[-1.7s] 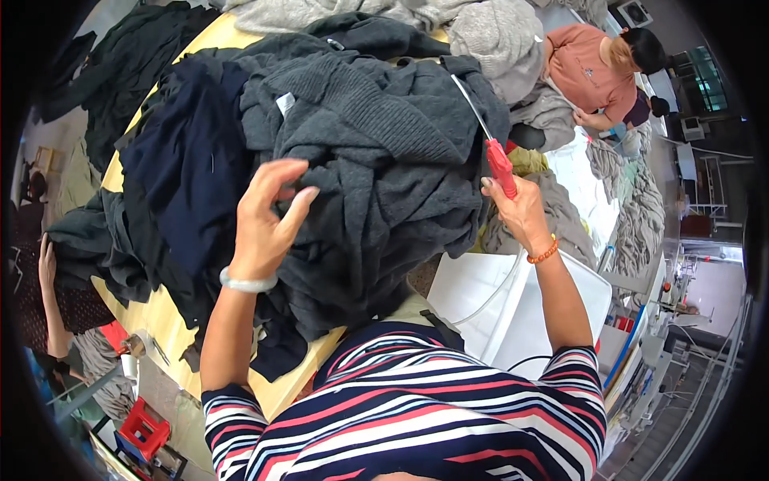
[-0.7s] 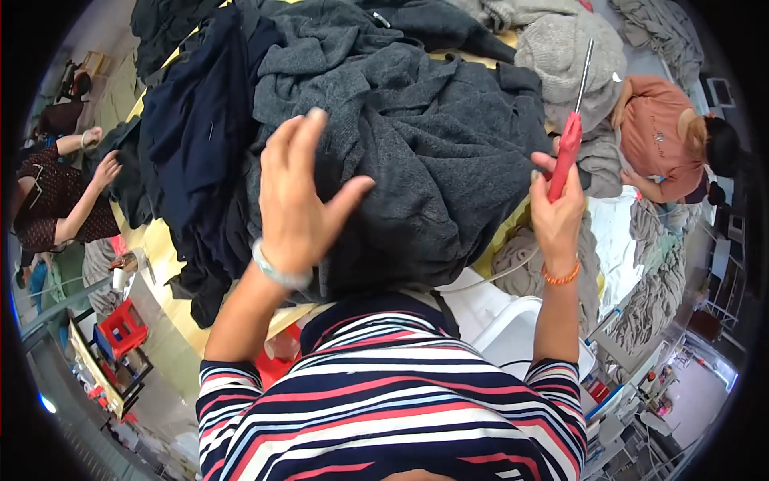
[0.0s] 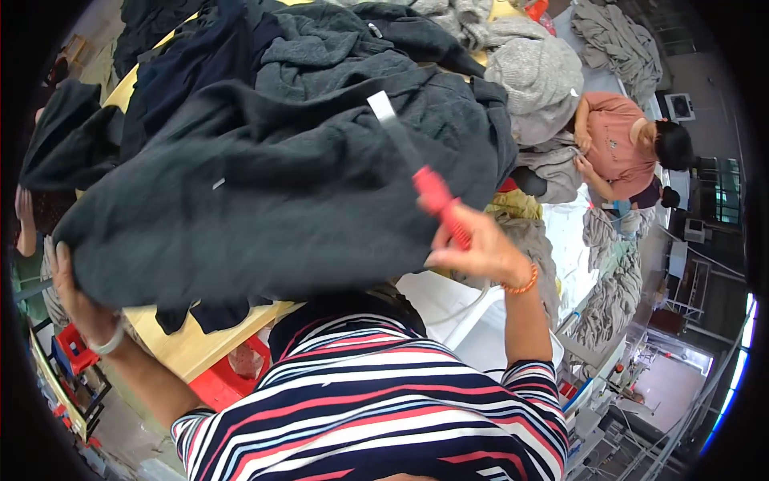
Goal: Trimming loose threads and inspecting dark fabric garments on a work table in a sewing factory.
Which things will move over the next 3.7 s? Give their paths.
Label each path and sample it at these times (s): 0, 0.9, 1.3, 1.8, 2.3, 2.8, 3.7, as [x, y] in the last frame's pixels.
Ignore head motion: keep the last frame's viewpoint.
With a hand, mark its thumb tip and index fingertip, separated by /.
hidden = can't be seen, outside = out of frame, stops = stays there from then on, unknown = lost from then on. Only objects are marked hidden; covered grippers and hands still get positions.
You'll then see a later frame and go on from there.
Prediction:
red air blow gun: [435, 196] [542, 126] [546, 101] [484, 132] [477, 189] [454, 253] [456, 294]
dark grey buttoned cardigan: [276, 210] [387, 163] [419, 156] [305, 152] [316, 165] [301, 177] [80, 205]
left hand: [74, 250]/[79, 228] [415, 84]/[413, 73] [325, 230]/[343, 199] [179, 4]/outside [351, 151]/[347, 104] [379, 205]/[382, 159] [317, 188]/[309, 139]
right hand: [435, 259]/[435, 218] [512, 154]/[508, 146] [504, 124]/[510, 119] [450, 166]/[466, 144] [475, 210]/[480, 192] [462, 272]/[480, 261] [455, 307]/[465, 290]

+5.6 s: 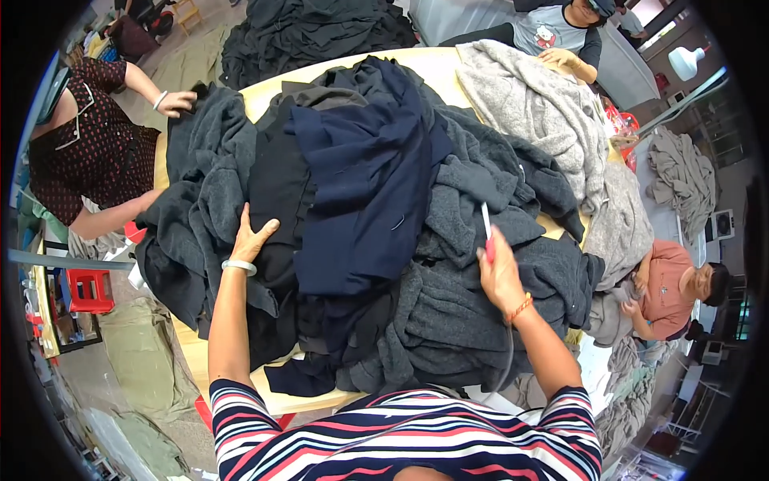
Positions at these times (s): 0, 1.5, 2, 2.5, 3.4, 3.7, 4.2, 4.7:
red air blow gun: [490, 247] [527, 239] stops
bundle of navy and black garments: [342, 210] [341, 204] [317, 211] [209, 197] [545, 121] [541, 163] [551, 134] [551, 134]
slate blue garment: hidden hidden hidden hidden hidden [466, 143] [425, 156] [417, 172]
brown-grey garment: [318, 96] [318, 96] [318, 96] [318, 96] [318, 96] [318, 96] [391, 205] [366, 129]
left hand: [278, 220]/[244, 200] [310, 267]/[286, 241] [264, 265]/[272, 259] [64, 192]/[70, 182] [656, 66]/[637, 47] [571, 113]/[558, 74] [363, 179]/[366, 169] [361, 189]/[338, 151]
right hand: [483, 250]/[497, 222] [371, 207]/[362, 197] [316, 202]/[319, 212] [323, 222]/[301, 199] [645, 63]/[643, 51] [610, 122]/[611, 118] [449, 170]/[419, 107] [464, 193]/[438, 147]

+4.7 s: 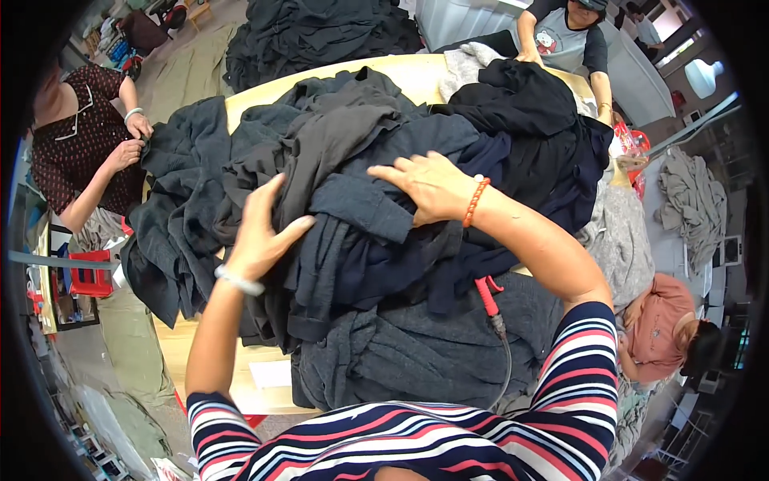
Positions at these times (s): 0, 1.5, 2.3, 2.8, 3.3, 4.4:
bundle of navy and black garments: [523, 156] [597, 108] [543, 120] [543, 120] [543, 120] hidden
slate blue garment: [361, 198] [337, 171] [337, 171] [477, 78] [567, 106] hidden
brown-grey garment: [300, 156] [255, 211] [256, 220] [293, 231] [302, 202] [411, 121]
left hand: [295, 218]/[276, 179] [286, 260]/[288, 243] [298, 259]/[297, 246] [346, 338]/[345, 324] [248, 239]/[246, 226] [304, 261]/[274, 215]

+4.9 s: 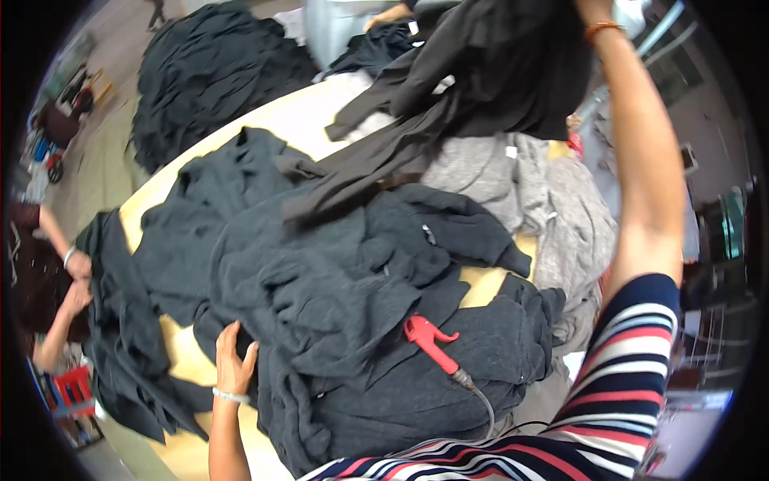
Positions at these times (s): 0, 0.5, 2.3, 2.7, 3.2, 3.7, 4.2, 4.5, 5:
red air blow gun: [429, 342] [429, 342] [501, 463] [538, 363] outside outside outside outside outside
brown-grey garment: [481, 84] [414, 46] stops
dark grey buttoned cardigan: [324, 307] [324, 307] outside [332, 411] [317, 459] [340, 438] [332, 410] stops
left hand: [257, 347]/[240, 323] [254, 359]/[246, 341] [223, 433]/[227, 417] [262, 394]/[266, 379] [266, 434]/[277, 419] [378, 420]/[384, 417] [333, 442]/[323, 428] [305, 437]/[305, 425] [334, 463]/[332, 439]
right hand: [570, 4]/outside [460, 177]/[459, 144] [497, 450]/[511, 436] [526, 365]/[535, 358] [413, 478]/[421, 475] outside outside outside outside

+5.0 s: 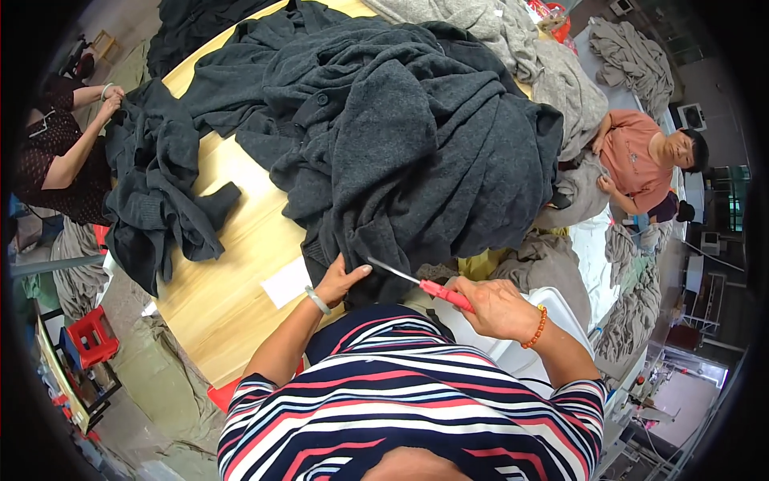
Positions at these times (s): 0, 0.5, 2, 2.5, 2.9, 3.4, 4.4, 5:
red air blow gun: [442, 293] [440, 288] [524, 154] [490, 119] [441, 134] [578, 123] [469, 228] [506, 188]
dark grey buttoned cardigan: [373, 168] [367, 154] [454, 139] [132, 188] [149, 127] stops
dark grey buttoned cardigan: hidden hidden [343, 64] [343, 64] [343, 64] [378, 66] [362, 75] [350, 80]
left hand: [369, 270]/[363, 248] [340, 233]/[347, 218] [405, 171]/[407, 130] [67, 207]/[59, 180] [320, 138]/[317, 111] [319, 140]/[315, 128] [328, 121]/[309, 98] [391, 157]/[387, 128]
right hand: [459, 305]/[459, 290] [463, 302]/[464, 289] [518, 208]/[495, 152] [477, 143]/[474, 123] [453, 158]/[466, 152] [567, 126]/[572, 132] [471, 242]/[473, 225] [508, 208]/[507, 194]

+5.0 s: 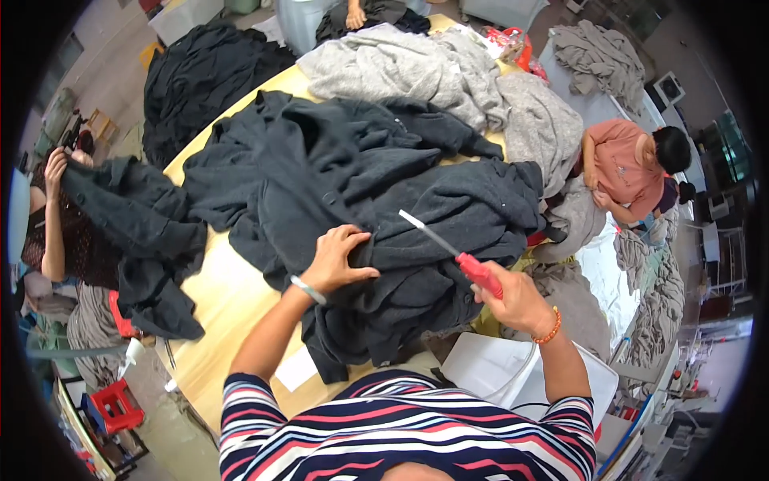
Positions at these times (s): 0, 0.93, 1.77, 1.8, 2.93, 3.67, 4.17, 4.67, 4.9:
red air blow gun: [476, 272] [425, 293] [434, 284] [435, 286] [431, 290] [450, 232] [451, 243] [474, 239] [455, 240]
dark grey buttoned cardigan: [318, 186] [317, 165] [296, 174] [290, 175] [311, 183] [230, 156] [185, 285] [206, 250] [206, 250]
left hand: [367, 256]/[360, 228] [300, 219]/[298, 214] [227, 209]/[239, 186] [213, 211]/[229, 186] [310, 301]/[308, 309] [113, 190]/[115, 182] [106, 231]/[95, 216] [283, 170]/[280, 162] [250, 205]/[233, 185]
right hand: [479, 292]/[477, 277] [433, 306]/[434, 293] [441, 297]/[436, 279] [442, 298]/[437, 280] [435, 301]/[430, 284] [450, 242]/[443, 233] [454, 254]/[449, 245] [472, 249]/[468, 239] [457, 250]/[455, 240]

